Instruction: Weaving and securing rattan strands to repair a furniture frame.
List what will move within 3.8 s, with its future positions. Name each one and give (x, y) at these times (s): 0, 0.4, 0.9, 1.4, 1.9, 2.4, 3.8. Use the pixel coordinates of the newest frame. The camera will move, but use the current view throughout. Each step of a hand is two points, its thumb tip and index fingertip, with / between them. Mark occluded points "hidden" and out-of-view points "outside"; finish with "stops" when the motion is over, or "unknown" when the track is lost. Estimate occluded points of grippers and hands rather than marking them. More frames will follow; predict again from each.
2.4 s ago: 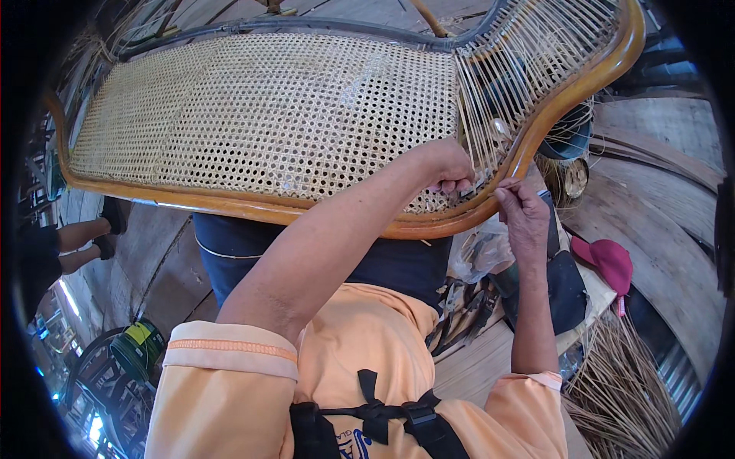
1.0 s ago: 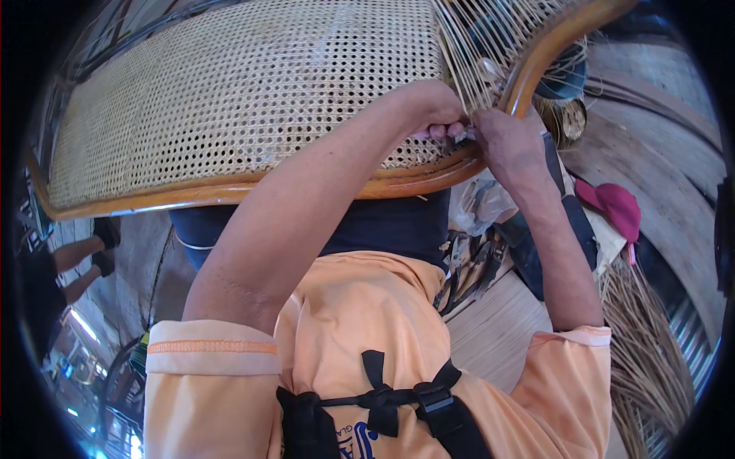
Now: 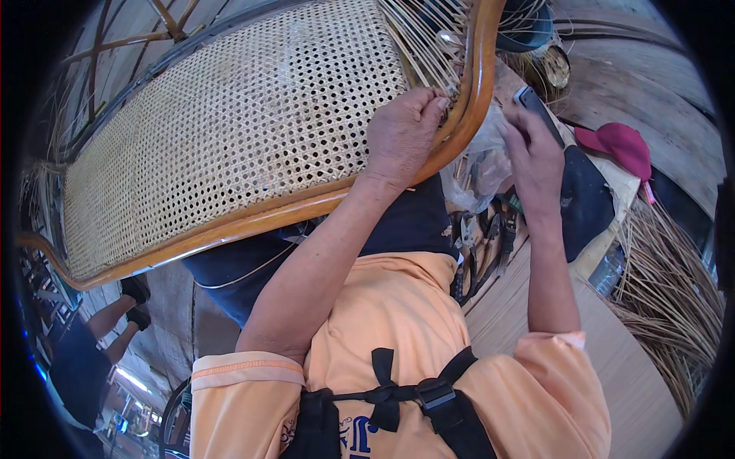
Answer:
metal snips with black handles: (503, 232) (501, 230) (489, 261) (494, 120) (483, 50) (491, 79) (492, 112)
left hand: (444, 104)/(442, 103) (441, 106)/(437, 104) (446, 107)/(441, 106) (450, 107)/(443, 110) (446, 106)/(440, 108) (446, 107)/(442, 103) (401, 74)/(406, 73)
right hand: (504, 125)/(508, 106) (469, 258)/(479, 247) (486, 276)/(475, 249) (504, 164)/(519, 103) (490, 110)/(497, 68) (517, 115)/(513, 73) (513, 138)/(518, 109)

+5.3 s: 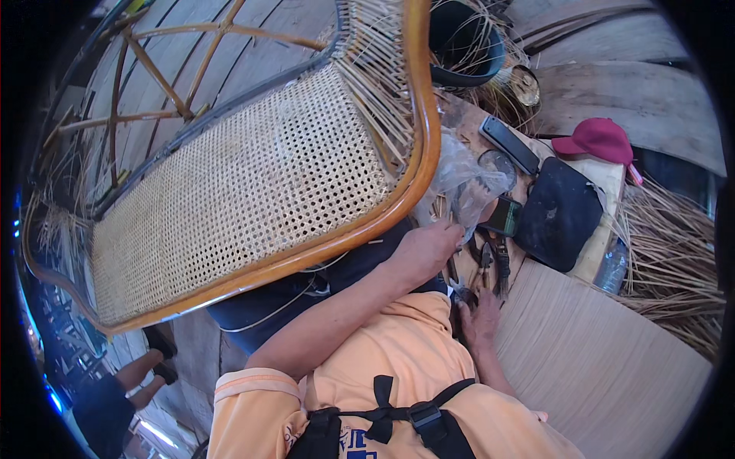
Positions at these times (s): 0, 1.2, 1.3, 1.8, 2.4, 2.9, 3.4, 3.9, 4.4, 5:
long thin rattan strand: (276, 312) (278, 316) (275, 318) (309, 277) (377, 292) (336, 301) (371, 282) (293, 350) (273, 283) (322, 299)
left hand: (456, 245)/(457, 232) (432, 260)/(432, 251) (415, 282)/(415, 269) (296, 314)/(294, 311) (271, 361)/(272, 358) (214, 387)/(212, 389) (277, 269)/(283, 262) (157, 454)/(146, 429) (191, 364)/(174, 350) (322, 334)/(325, 320)
right hand: (464, 306)/(481, 287) (466, 185)/(460, 178) (464, 189)/(457, 184) (366, 272)/(357, 267) (545, 169)/(540, 157) (488, 175)/(485, 167) (403, 242)/(397, 241) (370, 226)/(364, 228) (338, 270)/(332, 271) (328, 270)/(318, 271)

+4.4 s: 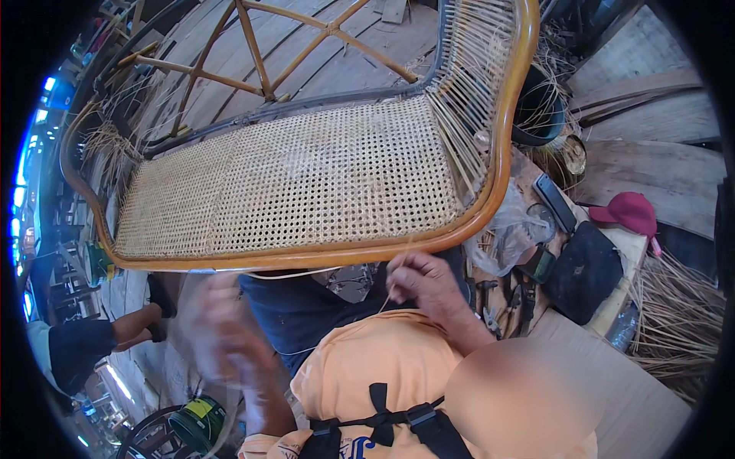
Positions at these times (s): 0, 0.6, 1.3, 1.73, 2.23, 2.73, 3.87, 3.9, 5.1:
long thin rattan strand: (316, 273) (353, 294) (356, 267) (332, 304) (281, 293) (292, 316) (299, 314) (298, 314) (287, 333)
left hand: (233, 310)/(220, 290) (360, 327)/(369, 314) (300, 314)/(310, 311) (232, 307)/(241, 304) (360, 265)/(371, 262) (376, 273)/(379, 271) (380, 264)/(386, 267) (381, 264)/(387, 267) (395, 272)/(399, 269)
right hand: (399, 268)/(392, 268) (383, 270)/(371, 269) (457, 189)/(453, 184) (433, 203)/(439, 187) (370, 259)/(364, 248) (409, 250)/(402, 243) (407, 257)/(402, 253) (409, 257)/(403, 253) (413, 250)/(412, 239)

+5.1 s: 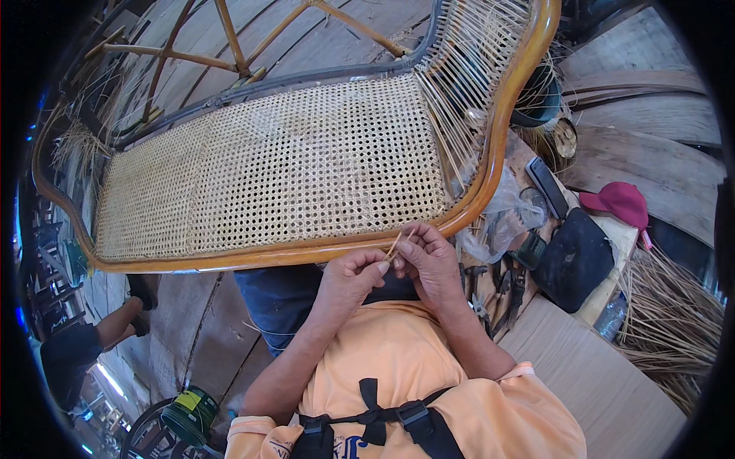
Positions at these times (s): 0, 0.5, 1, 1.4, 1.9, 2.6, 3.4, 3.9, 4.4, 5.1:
long thin rattan strand: (276, 334) (275, 334) (278, 331) (280, 327) (376, 262) (335, 297) (344, 253) (287, 272) (278, 277) (288, 297)
left hand: (386, 265)/(390, 261) (383, 254)/(389, 258) (383, 264)/(384, 267) (376, 261)/(381, 264) (368, 266)/(372, 270) (352, 225)/(355, 231) (351, 226)/(350, 222) (365, 218)/(363, 217) (376, 213)/(376, 212) (438, 214)/(437, 219)
right hand: (405, 242)/(404, 228) (406, 241)/(401, 233) (410, 250)/(404, 244) (401, 250)/(399, 241) (398, 252)/(393, 242) (527, 160)/(524, 157) (493, 130)/(491, 125) (497, 117)/(491, 113) (499, 124)/(499, 122) (488, 219)/(487, 214)

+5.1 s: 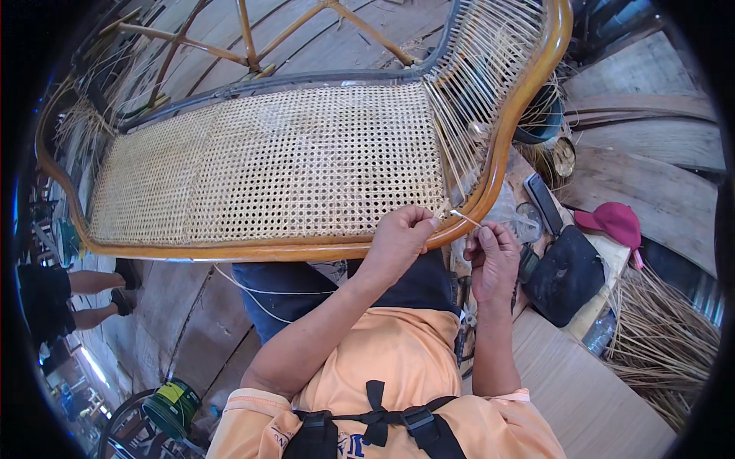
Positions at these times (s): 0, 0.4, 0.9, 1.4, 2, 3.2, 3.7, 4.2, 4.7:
long thin rattan strand: (281, 293) (279, 298) (282, 300) (284, 299) (284, 297) (302, 210) (331, 140) (367, 66) (345, 177)
small glue applicator stick: (466, 218) (455, 217) (458, 220) (455, 223) (458, 222) (528, 234) (511, 149) hidden hidden
left hand: (437, 220)/(435, 226) (431, 222)/(431, 227) (431, 226)/(427, 234) (426, 227)/(423, 236) (427, 227)/(423, 236) (438, 165)/(437, 162) unknown
right hand: (485, 228)/(484, 224) (474, 226)/(472, 218) (474, 230)/(475, 224) (470, 235)/(466, 233) (476, 231)/(466, 234) (531, 240)/(526, 237) (518, 157)/(516, 154) (561, 201)/(558, 201) (408, 273)/(404, 284)

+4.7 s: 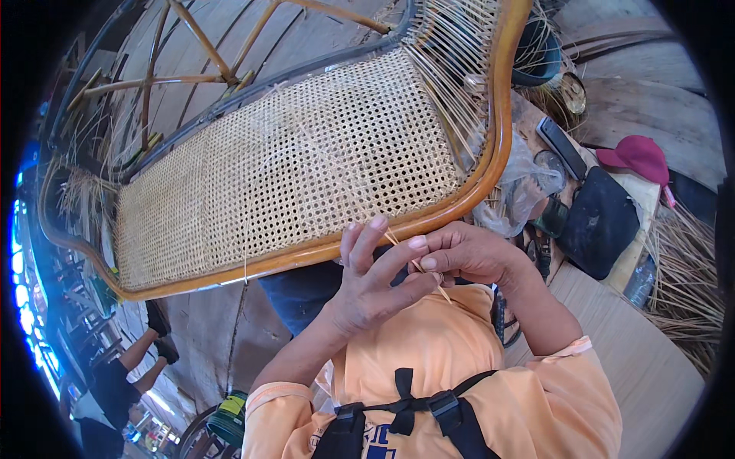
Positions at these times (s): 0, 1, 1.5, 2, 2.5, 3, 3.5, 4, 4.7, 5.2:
long thin rattan strand: (333, 172) (323, 127) (323, 126) (320, 125) (317, 124) (316, 123) (318, 121) (322, 122) (330, 118) (324, 128)
left hand: (424, 276)/(432, 278) (387, 204)/(386, 190) (387, 204)/(385, 192) (423, 171)/(422, 159) (468, 147)/(468, 139) (459, 143)/(460, 142) (468, 153)/(465, 150) (475, 159)/(468, 155) (470, 165)/(465, 159) (471, 167)/(468, 160)
right hand: (421, 258)/(420, 270) (478, 148)/(480, 146) (473, 150)/(476, 147) (475, 160)/(473, 154) (480, 152)/(473, 144) (488, 157)/(478, 148) (487, 166)/(479, 156) (512, 179)/(509, 170) (517, 205)/(515, 198) (532, 204)/(531, 197)

